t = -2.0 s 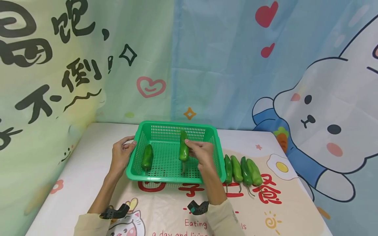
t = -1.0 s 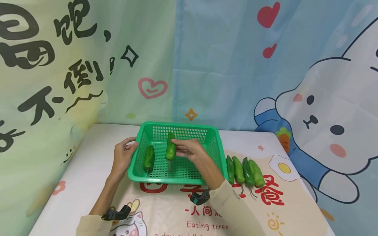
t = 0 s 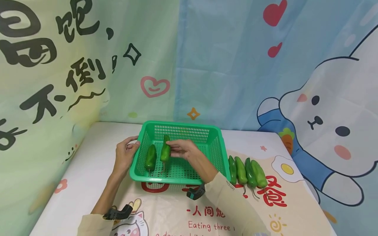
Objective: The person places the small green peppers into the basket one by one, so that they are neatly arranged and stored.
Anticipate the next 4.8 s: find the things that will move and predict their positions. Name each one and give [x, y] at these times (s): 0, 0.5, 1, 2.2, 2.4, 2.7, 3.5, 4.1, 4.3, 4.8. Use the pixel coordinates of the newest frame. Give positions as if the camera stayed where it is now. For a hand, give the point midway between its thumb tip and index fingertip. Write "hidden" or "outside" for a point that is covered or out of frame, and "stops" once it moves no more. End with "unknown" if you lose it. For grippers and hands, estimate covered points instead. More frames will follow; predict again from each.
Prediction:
slender green pepper: [165, 149] [163, 153] [159, 158] stops
right hand: [173, 142] [169, 146] [166, 149] [172, 148] [173, 147] [176, 145] [188, 145] [198, 144] [203, 143] [215, 141]

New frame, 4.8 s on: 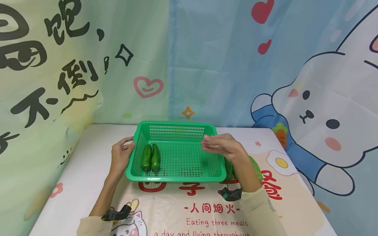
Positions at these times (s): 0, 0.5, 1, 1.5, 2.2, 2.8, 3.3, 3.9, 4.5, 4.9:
right hand: [209, 138] [219, 137] [229, 137] [241, 140] [261, 150] [264, 160] [258, 163] [257, 164] [257, 164] [261, 162]

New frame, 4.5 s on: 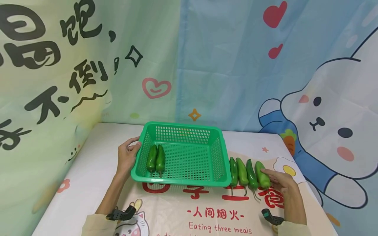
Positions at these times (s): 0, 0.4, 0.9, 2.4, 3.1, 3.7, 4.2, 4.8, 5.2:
light green pepper: [262, 175] [264, 173] [263, 169] [249, 159] [242, 154] [234, 153] [229, 151] [222, 150] [219, 149]
right hand: [263, 169] [267, 168] [265, 162] [253, 155] [246, 150] [240, 148] [235, 146] [228, 145] [224, 144]

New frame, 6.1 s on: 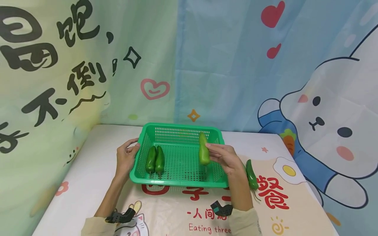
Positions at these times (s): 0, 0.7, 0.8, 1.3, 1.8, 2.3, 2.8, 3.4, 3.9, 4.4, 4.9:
light green pepper: [204, 149] [192, 151] [190, 151] [182, 152] [176, 155] [174, 157] [171, 157] [170, 162] stops
right hand: [210, 144] [199, 146] [197, 146] [190, 147] [183, 149] [180, 152] [180, 150] [179, 154] [178, 154] [178, 155] [187, 152]

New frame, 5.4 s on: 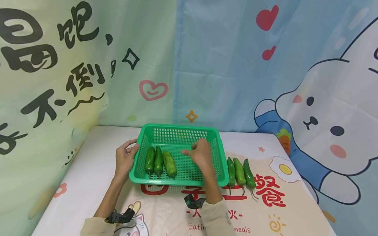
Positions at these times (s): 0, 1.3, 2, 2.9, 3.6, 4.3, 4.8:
right hand: [191, 148] [231, 148] [251, 155] [253, 167] [253, 168] [255, 167] [256, 165]

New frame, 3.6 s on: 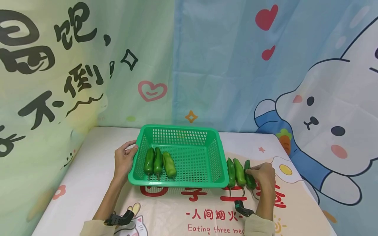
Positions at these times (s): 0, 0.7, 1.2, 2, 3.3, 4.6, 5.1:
dark green pepper: [249, 175] [251, 174] [250, 171] [247, 164] [232, 152] [198, 150] [184, 156]
right hand: [253, 169] [255, 167] [256, 166] [253, 159] [240, 146] [204, 144] [190, 150]

